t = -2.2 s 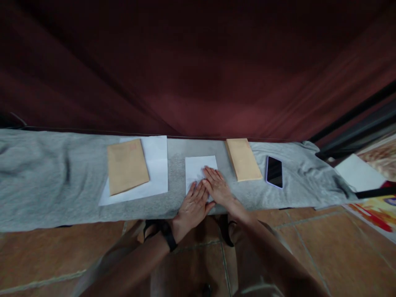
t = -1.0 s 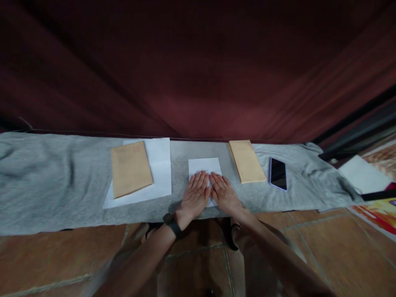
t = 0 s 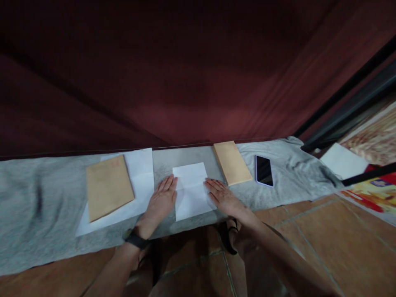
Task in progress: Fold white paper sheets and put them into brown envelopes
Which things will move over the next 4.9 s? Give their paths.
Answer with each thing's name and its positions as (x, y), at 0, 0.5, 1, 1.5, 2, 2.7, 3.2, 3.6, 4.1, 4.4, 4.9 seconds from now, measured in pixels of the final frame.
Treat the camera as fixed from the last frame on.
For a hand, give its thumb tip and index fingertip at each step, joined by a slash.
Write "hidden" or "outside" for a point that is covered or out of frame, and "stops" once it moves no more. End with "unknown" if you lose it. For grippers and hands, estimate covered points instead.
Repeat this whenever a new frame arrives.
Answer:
left hand: (174, 192)/(177, 179) (176, 218)/(185, 195) (185, 219)/(192, 202) (184, 211)/(193, 202) (181, 211)/(184, 209) (180, 193)/(177, 199) (181, 206)/(180, 210) (179, 189)/(177, 196) (178, 185)/(176, 188) stops
right hand: (210, 196)/(204, 184) (219, 210)/(206, 192) (210, 215)/(204, 193) (210, 208)/(200, 196) (210, 203)/(214, 210) (208, 189)/(206, 192) (211, 202)/(210, 205) (209, 188)/(208, 194) (207, 182)/(210, 186) (207, 181)/(210, 183) (199, 183)/(199, 175)

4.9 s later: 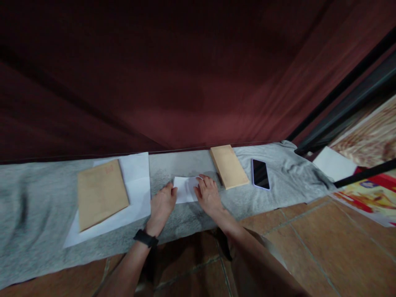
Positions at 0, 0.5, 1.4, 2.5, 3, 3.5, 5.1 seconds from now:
left hand: (174, 189)/(173, 191) (175, 189)/(173, 190) (175, 188)/(171, 189) (190, 194)/(184, 180) (188, 196)/(185, 182) (187, 198)/(184, 183) unknown
right hand: (196, 188)/(196, 179) (188, 195)/(192, 184) (189, 195)/(193, 182) (202, 192)/(205, 179) (193, 193)/(193, 179) (194, 192)/(199, 178) (191, 205)/(192, 189)

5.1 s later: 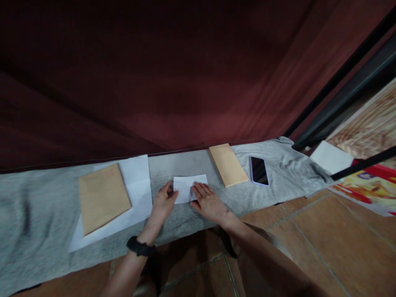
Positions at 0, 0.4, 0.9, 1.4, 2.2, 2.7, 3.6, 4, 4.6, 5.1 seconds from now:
folded white paper sheet: (190, 188) (190, 178) (188, 184) (188, 193) stops
right hand: (192, 204)/(192, 188) (200, 185)/(194, 178) (203, 183)/(203, 182) (204, 190)/(203, 195) (205, 187)/(203, 183) (191, 200)/(190, 187) (198, 196)/(199, 183) (202, 195)/(203, 182) (202, 192)/(200, 180) (195, 198)/(191, 186)

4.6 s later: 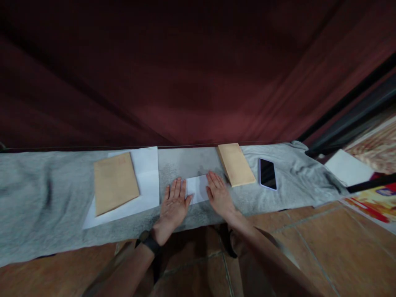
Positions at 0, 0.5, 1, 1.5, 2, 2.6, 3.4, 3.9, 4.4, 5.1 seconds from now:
folded white paper sheet: (194, 190) (194, 191) (194, 190) (195, 190) (194, 191) (194, 190) (195, 190) (198, 185) (199, 179) (199, 183)
left hand: (190, 196)/(184, 182) (198, 198)/(198, 183) (198, 198)/(196, 184) (197, 199)/(196, 185) (198, 199)/(197, 185) (187, 194)/(184, 180) (183, 192)/(178, 180) (186, 188)/(183, 176) (196, 186)/(197, 180) (190, 184)/(190, 181)
right hand: (208, 189)/(206, 177) (200, 194)/(197, 182) (203, 189)/(204, 177) (211, 188)/(211, 176) (199, 194)/(195, 182) (203, 191)/(204, 178) (212, 186)/(210, 182) (212, 179)/(213, 183) (197, 200)/(193, 197) (214, 177)/(214, 177)

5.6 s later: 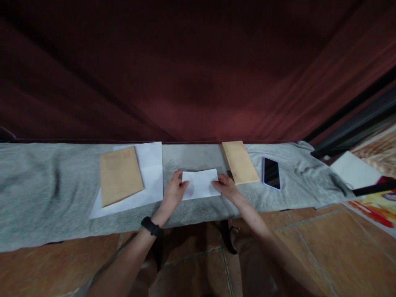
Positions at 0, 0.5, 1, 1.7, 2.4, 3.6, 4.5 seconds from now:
left hand: (188, 182)/(185, 173) (199, 190)/(197, 176) (210, 206)/(209, 188) (209, 213)/(205, 193) (196, 206)/(196, 189) (195, 192)/(194, 178) (197, 194)/(190, 179)
right hand: (213, 183)/(214, 183) (214, 187)/(214, 187) (206, 187)/(204, 176) (200, 191)/(198, 179) (206, 191)/(207, 179) (204, 188)/(205, 177) (212, 187)/(213, 174)

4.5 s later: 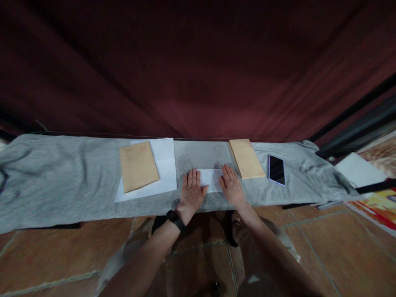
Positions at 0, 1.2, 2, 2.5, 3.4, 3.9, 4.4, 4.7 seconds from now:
brown envelope: (138, 166) (138, 166) (138, 166) (138, 166) (138, 163) (139, 164) (146, 157) (158, 156)
left hand: (207, 186)/(200, 172) (205, 187)/(198, 173) (200, 186)/(197, 174) (171, 168)/(161, 158) (143, 174)/(129, 171) (142, 173)/(117, 168) (139, 165)/(135, 163) (170, 169)/(163, 168)
right hand: (220, 180)/(221, 168) (221, 181)/(223, 170) (211, 186)/(212, 174) (213, 185)/(213, 173) stops

